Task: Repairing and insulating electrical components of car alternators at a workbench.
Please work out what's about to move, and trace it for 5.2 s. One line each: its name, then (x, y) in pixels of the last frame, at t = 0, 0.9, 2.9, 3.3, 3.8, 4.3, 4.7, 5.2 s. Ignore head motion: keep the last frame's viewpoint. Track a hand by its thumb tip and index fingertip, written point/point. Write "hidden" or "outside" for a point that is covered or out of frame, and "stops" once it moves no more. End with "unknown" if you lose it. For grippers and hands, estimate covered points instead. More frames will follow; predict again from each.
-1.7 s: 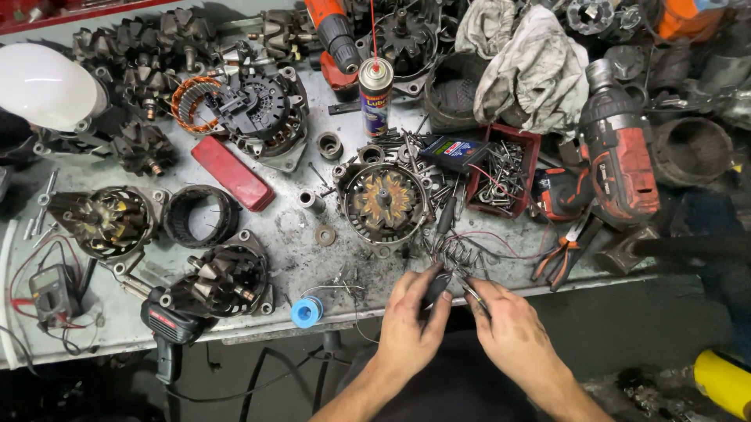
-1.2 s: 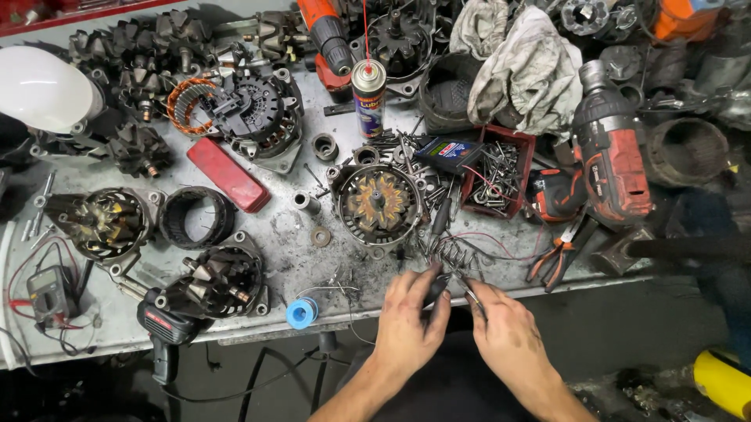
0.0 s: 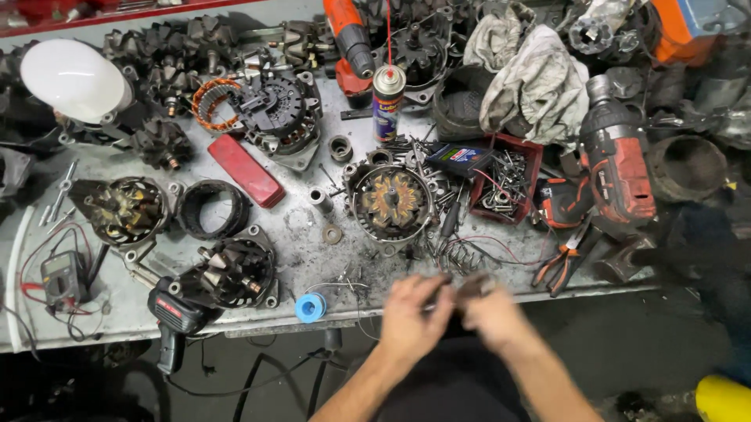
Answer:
small black alternator component with wires: (437, 298) (389, 321) hidden (386, 311) (417, 269) (425, 260) (444, 274) (452, 310)
small black-handled cutting pliers: (474, 288) (497, 260) stops
black electrical tape roll: hidden hidden (483, 36) (517, 259) (502, 312) (342, 308) (359, 314) (391, 323)
left hand: (442, 294)/(440, 277) (389, 313)/(394, 293) (354, 357)/(349, 357) (396, 313)/(389, 304) (420, 280)/(406, 275) (354, 302)/(347, 302) (373, 310)/(359, 315) (403, 332)/(392, 325)
right hand: (496, 276)/(504, 269) (498, 265)/(522, 234) (457, 35)/(466, 30) (497, 266)/(500, 253) (483, 322)/(489, 308) (413, 268)/(439, 270) (433, 283)/(448, 270) (463, 301)/(454, 296)

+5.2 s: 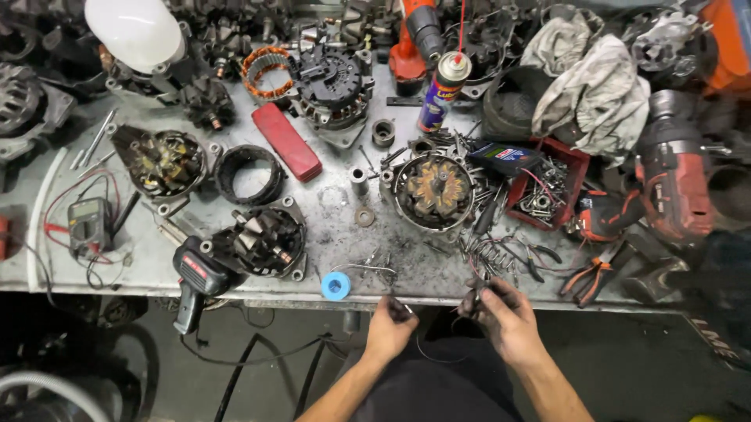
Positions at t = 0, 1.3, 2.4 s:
small black alternator component with wires: (473, 300) (459, 287) (422, 280)
left hand: (411, 319)/(400, 312) (391, 288)/(402, 282) (406, 294)/(415, 291)
right hand: (485, 292)/(476, 285) (477, 295)/(472, 273) (421, 304)/(425, 270)

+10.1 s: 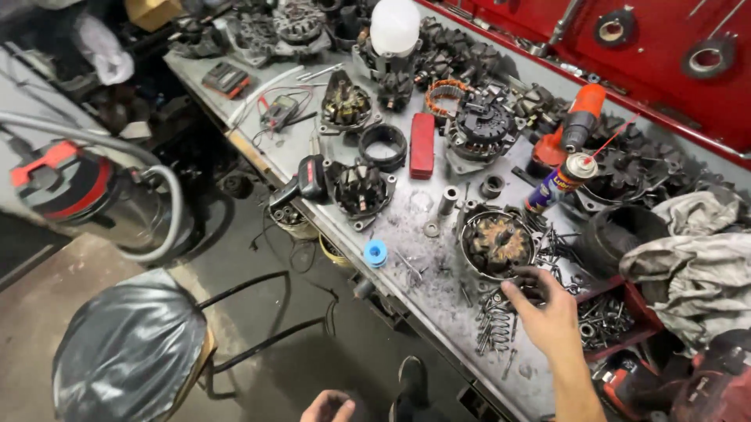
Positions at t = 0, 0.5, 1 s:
black electrical tape roll: (529, 287) (522, 350) (419, 294)
blue solder wire spool: (374, 253) (375, 233) (383, 235)
left hand: (349, 405)/(347, 403) (382, 246)/(367, 215) (378, 243)/(387, 227)
right hand: (509, 291)/(517, 273) (501, 349)/(509, 337) (398, 291)/(432, 278)

